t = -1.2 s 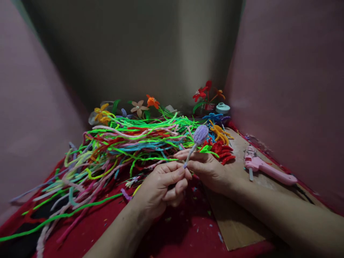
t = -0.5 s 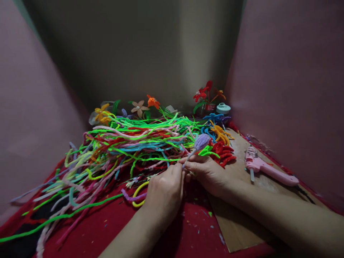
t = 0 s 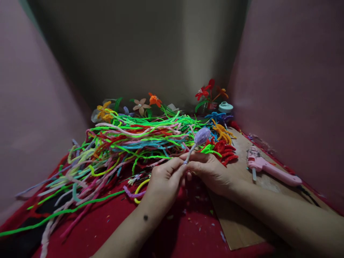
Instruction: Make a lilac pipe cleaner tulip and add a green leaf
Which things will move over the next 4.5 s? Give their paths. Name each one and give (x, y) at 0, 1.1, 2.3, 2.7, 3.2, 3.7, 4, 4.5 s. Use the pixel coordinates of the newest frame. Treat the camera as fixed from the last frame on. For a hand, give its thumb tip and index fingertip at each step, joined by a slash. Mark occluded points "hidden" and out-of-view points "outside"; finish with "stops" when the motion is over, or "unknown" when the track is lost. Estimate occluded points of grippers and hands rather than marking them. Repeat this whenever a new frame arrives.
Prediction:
left hand: (187, 165)/(190, 179) (183, 170)/(188, 168) (190, 164)/(189, 169) (190, 164)/(194, 164) (183, 167)/(187, 169) (188, 164)/(186, 175) (188, 164)/(186, 173) (188, 165)/(189, 172)
right hand: (186, 166)/(178, 161) (187, 162)/(182, 158) (190, 165)/(183, 159) (190, 165)/(185, 159) (187, 164)/(183, 159) (187, 164)/(182, 161) (188, 165)/(181, 159) (188, 163)/(186, 161)

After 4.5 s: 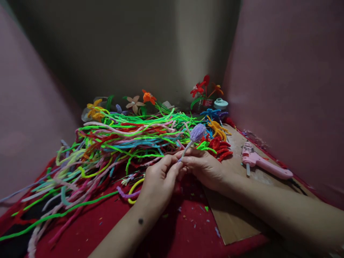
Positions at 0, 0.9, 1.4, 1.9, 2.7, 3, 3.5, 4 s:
right hand: (182, 161)/(180, 159) (181, 160)/(173, 158) (185, 158)/(180, 159) (183, 158)/(177, 160) (185, 163)/(179, 161) (185, 161)/(180, 160) (182, 158)/(176, 157) (182, 159)/(174, 154)

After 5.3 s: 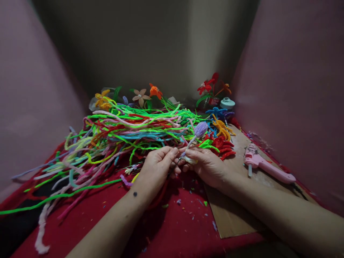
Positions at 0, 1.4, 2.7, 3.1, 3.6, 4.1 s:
left hand: (183, 150)/(185, 159) (164, 156)/(172, 149) (179, 159)/(183, 160) (178, 157)/(185, 158) (185, 153)/(179, 163) (185, 159)/(186, 164)
right hand: (186, 152)/(179, 153) (185, 154)/(177, 154) (183, 155)/(180, 161) (181, 155)/(176, 160) (182, 156)/(175, 151) (185, 156)/(181, 153)

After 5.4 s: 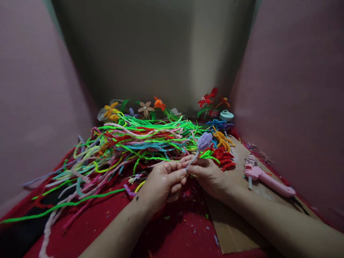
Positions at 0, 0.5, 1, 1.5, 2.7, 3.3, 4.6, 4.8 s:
left hand: (190, 170)/(186, 178) (184, 170)/(188, 173) (186, 169)/(188, 176) (189, 168)/(186, 177) (184, 171)/(185, 171) (186, 167)/(188, 174) stops
right hand: (188, 170)/(185, 166) (187, 166)/(186, 166) (188, 168)/(185, 164) (188, 167)/(182, 162) (187, 165)/(186, 165) (186, 167)/(181, 161) (188, 164)/(185, 160) (189, 163)/(186, 160)

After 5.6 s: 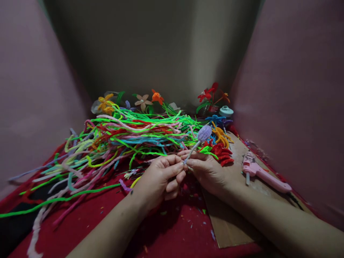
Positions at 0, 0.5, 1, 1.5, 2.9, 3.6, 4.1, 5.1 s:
lilac pipe cleaner tulip: (202, 137) (203, 139) (198, 138) (205, 142) (203, 139) (209, 143) (208, 143) (199, 143)
left hand: (186, 163)/(185, 170) (181, 165)/(187, 165) (185, 163)/(185, 171) (179, 168)/(183, 168) (193, 124)/(189, 125) (200, 136)/(199, 137) (200, 138)/(198, 135) (214, 120)/(211, 117)
right hand: (186, 164)/(183, 157) (184, 164)/(179, 159) (184, 163)/(180, 160) (183, 162)/(181, 160) (190, 173)/(187, 166) (213, 178)/(199, 174) (218, 181)/(200, 177) (211, 187)/(196, 180)

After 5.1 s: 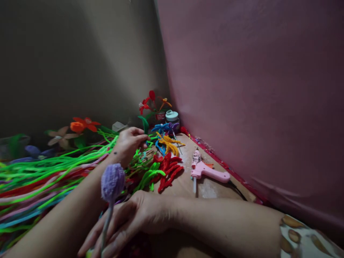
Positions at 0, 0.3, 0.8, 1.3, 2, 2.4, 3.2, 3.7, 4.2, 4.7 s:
lilac pipe cleaner tulip: (112, 190) (122, 187) (136, 167) (135, 171) (128, 169) (135, 169) (131, 168) (132, 170) (132, 181) (137, 174)
dark green pipe cleaner leaf: (145, 123) (136, 116) (92, 141) (112, 178) (115, 182) (121, 179) (118, 187) (118, 193) (129, 199) (141, 200)
small yellow-white thread spool: (90, 253) (98, 251) (105, 219) hidden hidden hidden hidden hidden (98, 226) (102, 215)
left hand: (154, 136)/(150, 135) (149, 129)/(144, 130) (104, 171)/(96, 171) (114, 208)/(110, 210) (118, 210)/(117, 217) (121, 213)/(125, 214) (116, 218)/(117, 219) (112, 224)/(111, 231) (108, 244)/outside (116, 225)/(122, 231)
right hand: outside outside/(106, 255) (114, 222)/(109, 216) (113, 215)/(116, 219) (115, 213)/(120, 222) (118, 213)/(121, 211) (115, 217)/(115, 215) (112, 224)/(109, 221) (104, 241)/(101, 216) (107, 220)/(106, 220)

